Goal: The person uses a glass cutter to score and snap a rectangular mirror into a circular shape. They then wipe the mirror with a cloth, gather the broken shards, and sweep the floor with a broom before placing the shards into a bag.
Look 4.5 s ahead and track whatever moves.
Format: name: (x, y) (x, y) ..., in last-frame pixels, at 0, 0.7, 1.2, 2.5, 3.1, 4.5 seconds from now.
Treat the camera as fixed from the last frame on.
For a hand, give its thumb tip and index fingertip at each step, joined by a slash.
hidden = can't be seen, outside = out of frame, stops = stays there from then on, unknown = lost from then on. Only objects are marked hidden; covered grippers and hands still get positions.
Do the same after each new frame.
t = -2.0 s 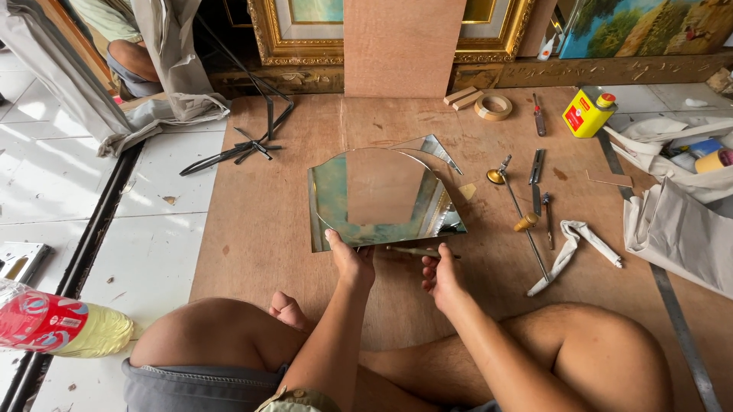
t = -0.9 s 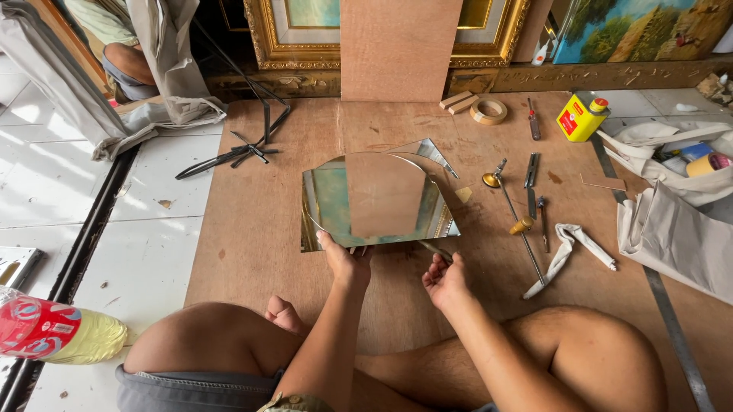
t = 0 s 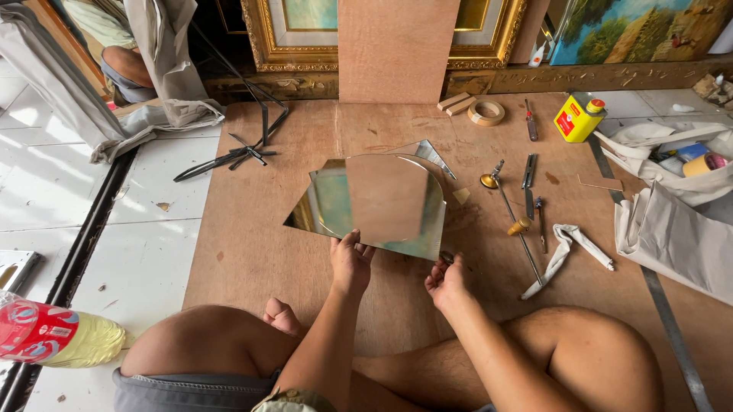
pen-shaped glass cutter: (443, 259) (442, 255) (431, 260) (458, 245) (455, 246) (453, 265)
left hand: (359, 229)/(344, 220) (334, 226)/(333, 224) (340, 224)/(336, 220) (335, 224)/(331, 222) (336, 225)/(332, 222) (367, 230)/(361, 224)
right hand: (457, 258)/(441, 261) (460, 253)/(442, 258) (441, 259)/(424, 266) (481, 256)/(462, 252) (476, 253)/(459, 252) (484, 253)/(487, 270)

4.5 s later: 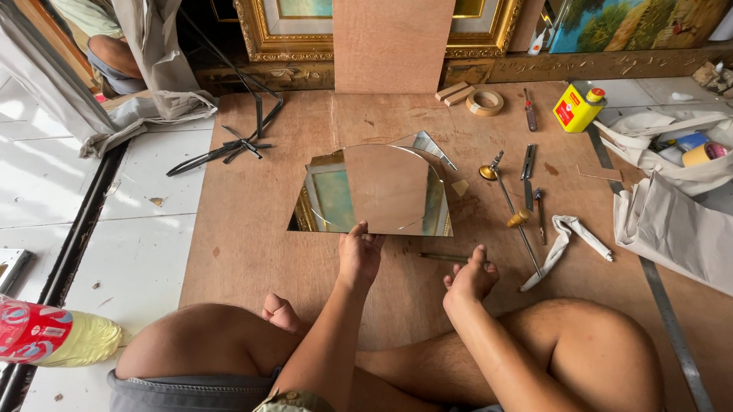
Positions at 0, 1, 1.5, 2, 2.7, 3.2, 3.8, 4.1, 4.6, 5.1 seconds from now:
round mirror: (370, 191) (374, 191) (375, 192) (380, 192) (395, 192) (400, 185) (411, 185) (430, 176) (427, 172) (424, 73)
pen-shaped glass cutter: (451, 257) (470, 255) stops
curved mirror corner shard: hidden (445, 226) (437, 232) (406, 246) stops
pointed mirror corner shard: hidden hidden hidden hidden hidden hidden (326, 225) (316, 230) (321, 239) (322, 228)
left hand: (365, 223)/(358, 217) (345, 219)/(359, 213) (345, 217)/(359, 217) (351, 210)/(365, 220) (331, 224)/(327, 226) (329, 213)/(332, 215) (312, 225)/(312, 224) (308, 238)/(299, 241) (307, 240)/(289, 245) (328, 116)/(327, 111)
right hand: (483, 245)/(485, 262) (447, 237)/(446, 246) (437, 236)/(436, 248) (411, 202)/(412, 218) (427, 212)/(429, 217) (436, 210)/(437, 216) (443, 210)/(443, 217) (458, 205)/(459, 213) (456, 204)/(459, 204) (448, 45)/(461, 50)

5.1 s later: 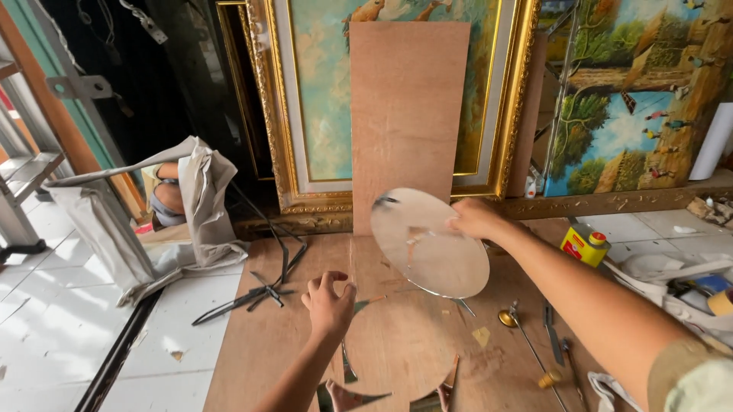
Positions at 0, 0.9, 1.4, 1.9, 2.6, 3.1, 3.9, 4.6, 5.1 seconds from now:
round mirror: (429, 244) (388, 200) (391, 202) (394, 206) (397, 198) (417, 242) (379, 319) (383, 331) (402, 327)
white twisted cloth: (605, 387) (605, 387) (605, 387) (605, 387) (605, 387) (605, 387) (605, 387) (605, 387) (546, 381)
left hand: (347, 289)/(347, 281) (355, 236)/(350, 227) (353, 244)/(345, 234) (349, 230)/(339, 218) (354, 231)/(340, 224) (366, 288)/(360, 285) (360, 363)/(353, 350) (377, 376)/(365, 362) (393, 370)/(382, 356)
right hand: (447, 223)/(458, 226) (394, 170)/(390, 165) (397, 178)/(400, 177) (406, 175)/(406, 176) (399, 162)/(399, 161) (436, 189)/(442, 193) (475, 320)/(480, 327) (515, 367)/(513, 359) (546, 351)/(550, 362)

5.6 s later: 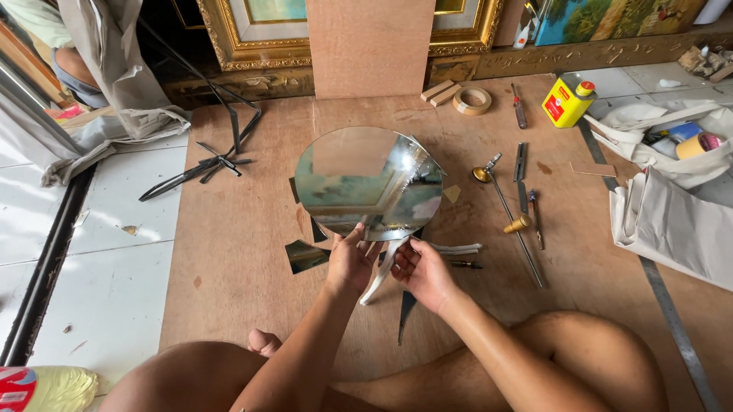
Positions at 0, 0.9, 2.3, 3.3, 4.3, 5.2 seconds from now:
round mirror: (369, 184) (372, 189) (371, 185) (368, 171) (373, 135) (358, 49)
white twisted cloth: (395, 247) (399, 244) (399, 240) (395, 239) (380, 254) (380, 254)
left hand: (362, 226)/(354, 216) (367, 227)/(359, 220) (365, 228)/(357, 220) (364, 222)/(356, 211) (362, 198)/(347, 204) (293, 111)/(274, 115)
right hand: (408, 240)/(406, 245) (400, 238)/(404, 244) (404, 233)/(404, 241) (396, 230)/(397, 241) (416, 166)/(426, 161) outside

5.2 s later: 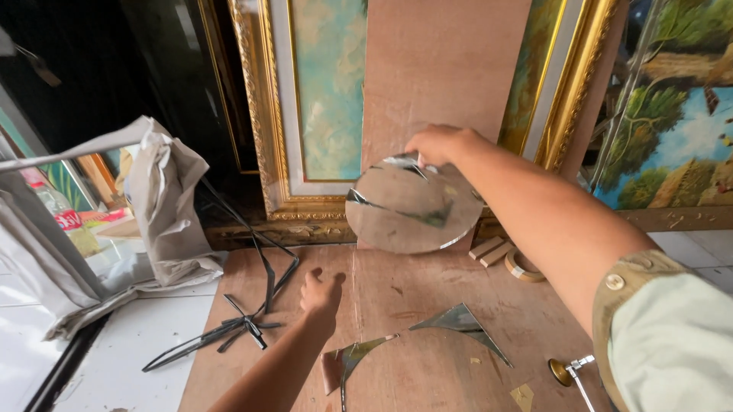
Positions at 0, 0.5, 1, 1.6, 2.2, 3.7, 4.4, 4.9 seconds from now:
left hand: (344, 275)/(322, 273) (359, 277)/(335, 271) (395, 339)/(368, 324) outside outside outside outside outside
right hand: (422, 163)/(409, 161) (420, 150)/(415, 145) (460, 335)/(456, 314) outside outside outside outside outside

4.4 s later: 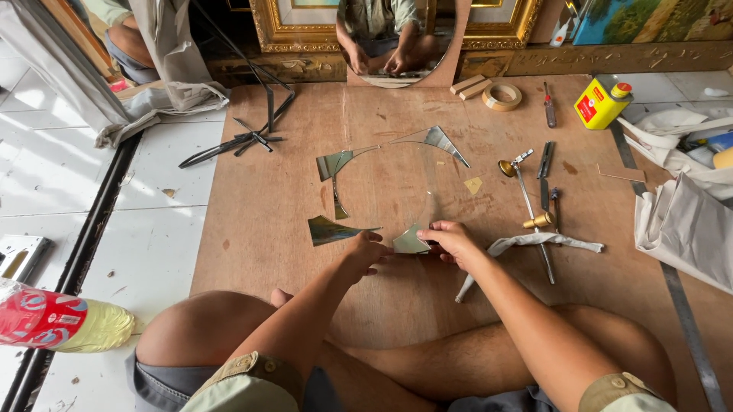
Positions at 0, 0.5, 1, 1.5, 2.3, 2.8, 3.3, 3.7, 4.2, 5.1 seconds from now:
curved mirror corner shard: (412, 238) (351, 208) (326, 196) (326, 196) (350, 177) (356, 166) (333, 147) (340, 142) (350, 155) hidden
pointed mirror corner shard: (330, 230) (330, 230) (347, 235) (345, 231) (361, 197) (366, 188) (348, 167) (355, 163) (361, 178) (302, 171)
wide arched mirror shard: (438, 138) (438, 138) (438, 138) (438, 138) (438, 138) (438, 138) (431, 137) (427, 140) (389, 160) (292, 175)
left hand: (391, 251)/(378, 239) (338, 219)/(339, 218) (320, 214)/(320, 215) (317, 212)/(319, 213) (351, 205)/(351, 210) (357, 199)/(355, 201) (342, 178)/(339, 180) (350, 175)/(345, 178) (357, 188)/(355, 190) (302, 178)/(300, 183)
right hand: (420, 232)/(427, 231) (373, 191)/(373, 199) (370, 242)/(365, 233) (360, 251)/(368, 248) (379, 227)/(379, 224) (429, 192)/(433, 187) (447, 158)/(457, 150) (437, 157)/(439, 157) (392, 205)/(396, 199) (365, 162)/(361, 157)

